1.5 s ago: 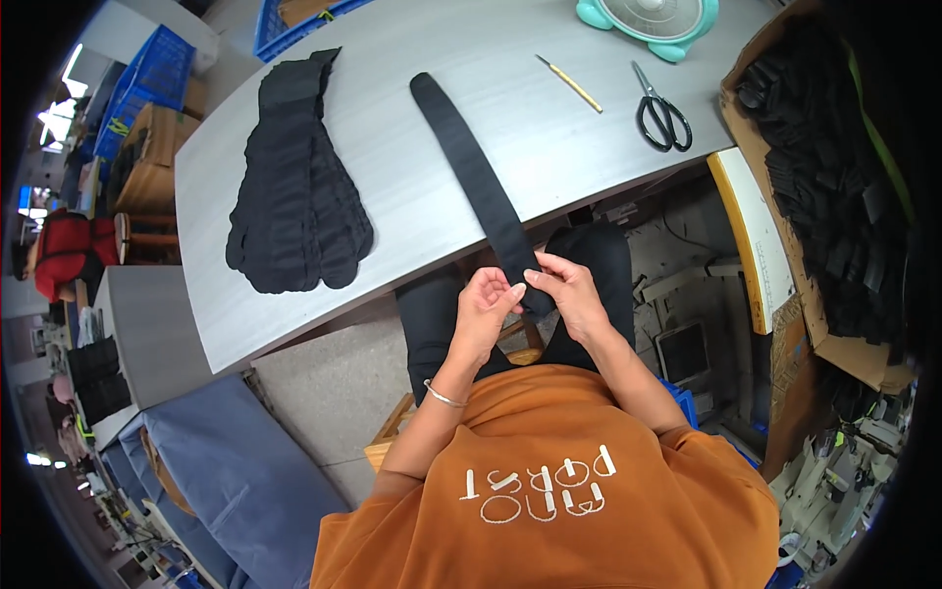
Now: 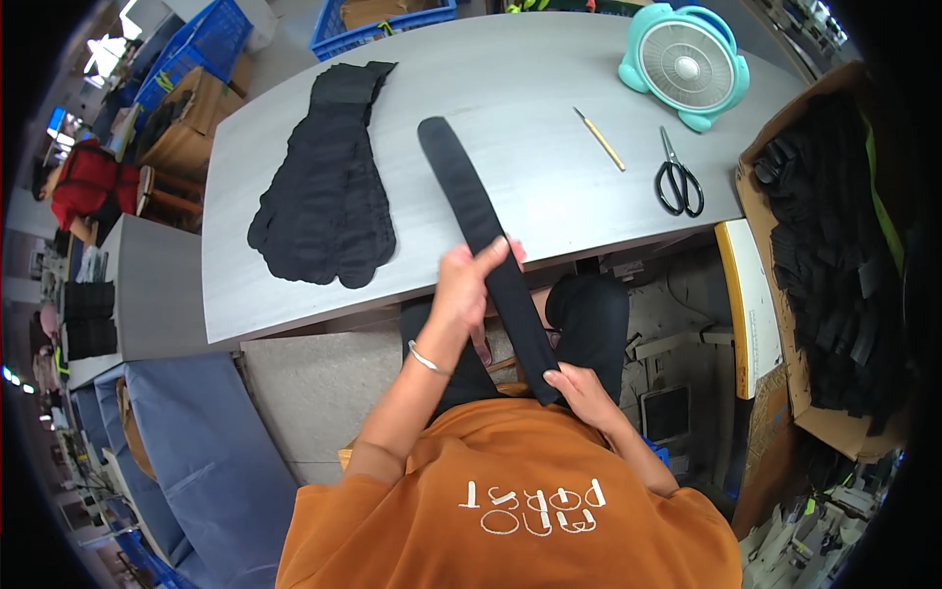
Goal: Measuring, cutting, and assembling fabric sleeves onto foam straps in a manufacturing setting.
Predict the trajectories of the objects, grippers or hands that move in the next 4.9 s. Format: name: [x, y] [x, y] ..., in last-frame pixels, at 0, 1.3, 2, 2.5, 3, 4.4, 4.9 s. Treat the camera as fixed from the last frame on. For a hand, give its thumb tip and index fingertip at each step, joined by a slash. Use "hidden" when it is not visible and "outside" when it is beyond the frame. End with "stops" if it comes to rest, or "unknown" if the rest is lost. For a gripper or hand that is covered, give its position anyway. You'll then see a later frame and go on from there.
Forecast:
black fabric-covered strap: [490, 250] [499, 301] [511, 315] [523, 333] [529, 344] [527, 331] [505, 261]
wooden-handled awl: [602, 141] [598, 132] [586, 301] [614, 327] [602, 336] [553, 307] [546, 316]
left hand: [505, 242]/[511, 247] [494, 249]/[498, 238] [521, 298]/[529, 279] [531, 328]/[541, 308] [540, 322]/[544, 304] [519, 260]/[524, 260] [484, 148]/[437, 115]
right hand: [549, 374]/[558, 386] [589, 132]/[608, 123] [560, 304]/[555, 280] [573, 332]/[569, 318] [562, 318]/[564, 310] [527, 303]/[529, 299] [520, 318]/[517, 325]

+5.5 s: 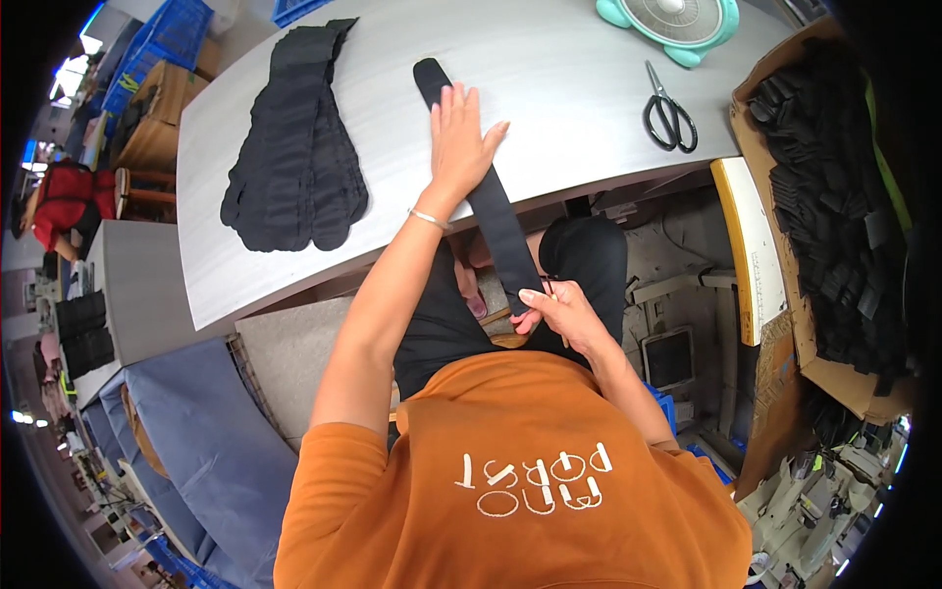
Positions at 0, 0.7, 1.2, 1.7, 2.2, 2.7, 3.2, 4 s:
black fabric-covered strap: [487, 199] [553, 202] [742, 247] hidden hidden hidden hidden hidden
wooden-handled awl: [556, 305] hidden hidden hidden hidden [568, 103] [596, 113] [596, 113]
left hand: [508, 128]/[474, 91] [545, 303]/[546, 294] [568, 334]/[567, 325] outside outside [512, 203]/[512, 208] [458, 188]/[457, 192] [583, 220]/[586, 209]
right hand: [526, 290]/[522, 304] [559, 259]/[558, 275] [655, 311]/[661, 333] [601, 467]/[608, 468] [626, 228]/[625, 198] [563, 116]/[558, 92] [859, 251]/[880, 241] [594, 259]/[585, 249]

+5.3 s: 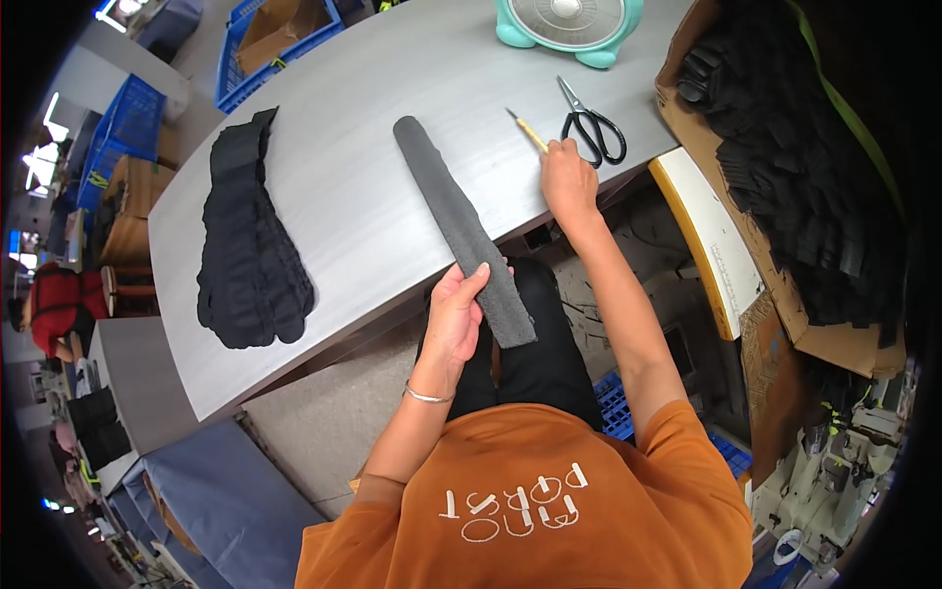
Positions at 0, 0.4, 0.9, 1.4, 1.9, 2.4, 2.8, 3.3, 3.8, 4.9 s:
wooden-handled awl: [533, 135] [552, 134] stops
black-handled scissors: [587, 125] [581, 121] [614, 266] [595, 361] [589, 378] [596, 375] [594, 383] [599, 386] [598, 381] [658, 337]
gray foam strip: hidden [471, 208] [483, 215] [505, 221] [513, 240] [534, 246] [544, 256] [537, 257] [553, 264] [590, 324]
right hand: [541, 156]/[551, 150] [592, 146]/[597, 135] [585, 283]/[599, 274] [569, 393]/[604, 359] [563, 399]/[594, 382] [574, 398]/[603, 372] [568, 399]/[598, 385] [577, 404]/[606, 385] [575, 397]/[604, 390] [597, 360]/[614, 341]

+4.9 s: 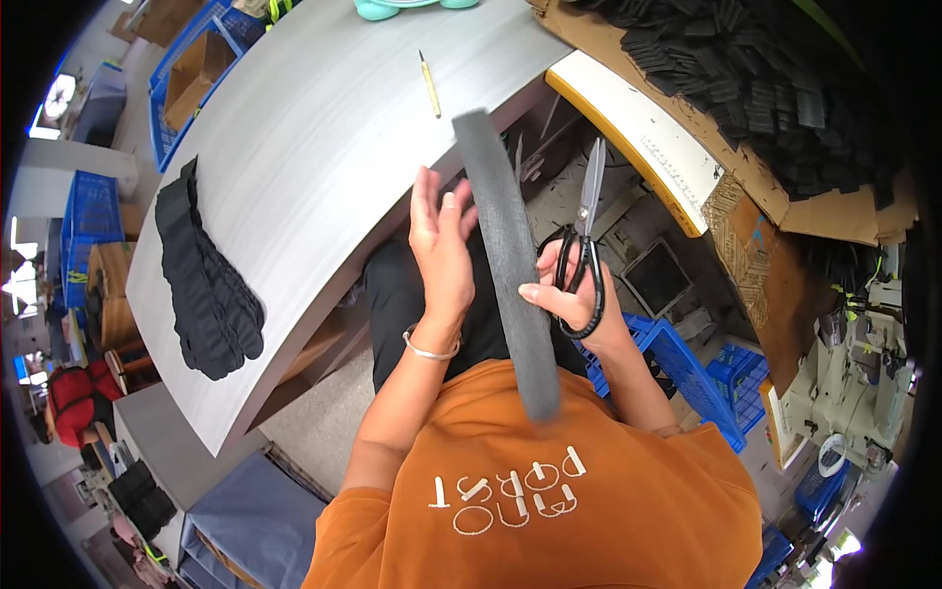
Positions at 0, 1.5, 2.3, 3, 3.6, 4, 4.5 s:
black-handled scissors: [581, 250] [548, 303] [552, 300] [558, 291] [599, 269] [552, 319] [542, 315]
gray foam strip: [508, 258] [491, 230] [508, 241] [521, 242] [494, 236] [427, 225] [442, 230]
left hand: [456, 200]/[430, 170] [500, 248]/[495, 240] [516, 259]/[513, 255] [528, 264]/[525, 256] [492, 237]/[487, 238] [417, 219]/[418, 209] [433, 223]/[437, 213]
right hand: [527, 295]/[543, 270] [526, 327]/[561, 310] [528, 320]/[567, 306] [535, 308]/[571, 305] [586, 258]/[576, 287] [539, 344]/[559, 313] [522, 342]/[555, 327]

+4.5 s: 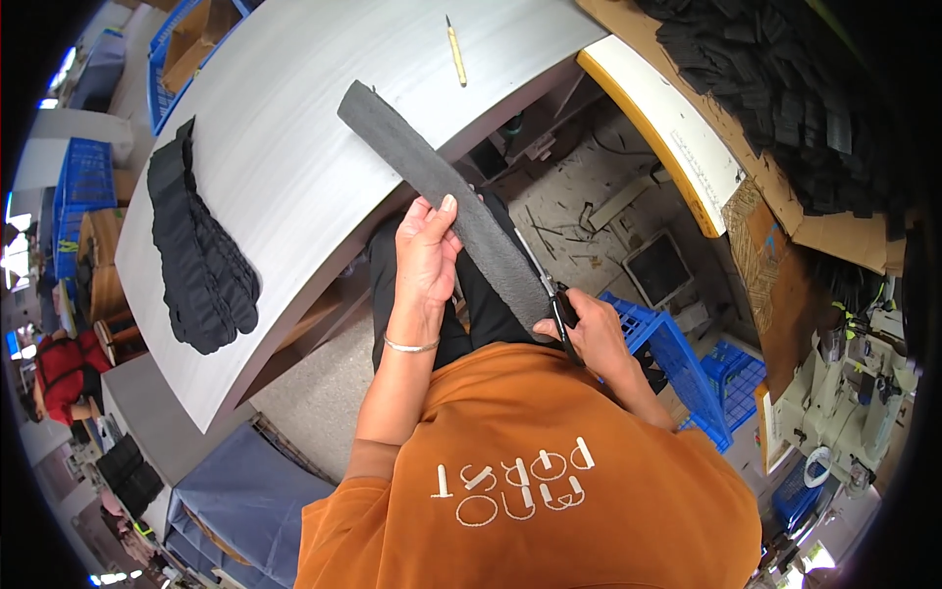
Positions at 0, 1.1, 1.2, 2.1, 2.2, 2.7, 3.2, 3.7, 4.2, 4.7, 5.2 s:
black-handled scissors: [555, 302] [530, 41] stops
gray foam strip: [459, 206] [434, 200] [452, 186] [490, 188] [496, 173] [503, 175] [497, 176] [453, 231] [434, 248] [458, 256] [461, 252]
black fabric sleeve: hidden hidden hidden hidden hidden [195, 245] [258, 177] [287, 156] [314, 179] [321, 180] [343, 188]
left hand: [451, 198]/[454, 187] [420, 213]/[421, 186] [424, 250]/[427, 219] [231, 343]/[213, 329] [228, 340]/[215, 332] [215, 332]/[209, 329] [330, 234]/[330, 224] [354, 230]/[348, 215] [328, 231]/[366, 222] [365, 245]/[369, 231] [363, 244]/[377, 232]
right hand: [534, 328]/[568, 315] [438, 119]/[450, 86] [504, 90]/[524, 69] [408, 170]/[409, 146] [400, 163]/[400, 140] [397, 163]/[410, 148] [401, 163]/[404, 142] [444, 220]/[435, 198] [381, 238]/[384, 195] [381, 252]/[372, 213] [397, 259]/[403, 240]

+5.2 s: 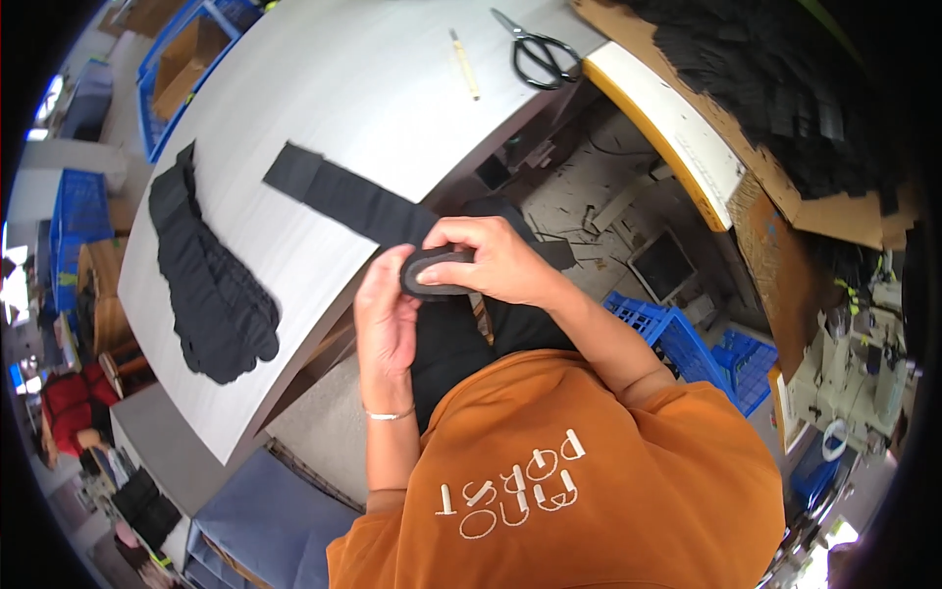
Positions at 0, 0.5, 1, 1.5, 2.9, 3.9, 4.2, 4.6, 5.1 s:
gray foam strip: [493, 265] [530, 272] [554, 265] [527, 288] [488, 309] [498, 293] [534, 294] [570, 286] [575, 318]
black fabric sleeve: [368, 206] [370, 221] [385, 224] [391, 213] [379, 226] [390, 227] [391, 230] [399, 233] [442, 242]
left hand: [391, 263]/[404, 249] [433, 281]/[439, 274] [430, 289]/[434, 276] [452, 275]/[456, 271] [446, 281]/[450, 286] [453, 287]/[448, 288] [463, 289]/[459, 291] [470, 303]/[466, 296] [461, 312]/[455, 310]
right hand: [429, 275]/[434, 256] [444, 288]/[460, 240] [435, 296]/[457, 265] [464, 289]/[469, 279] [457, 295]/[464, 288] [472, 290]/[481, 277] [482, 290]/[489, 276] [485, 298]/[490, 285] [467, 311]/[477, 293]

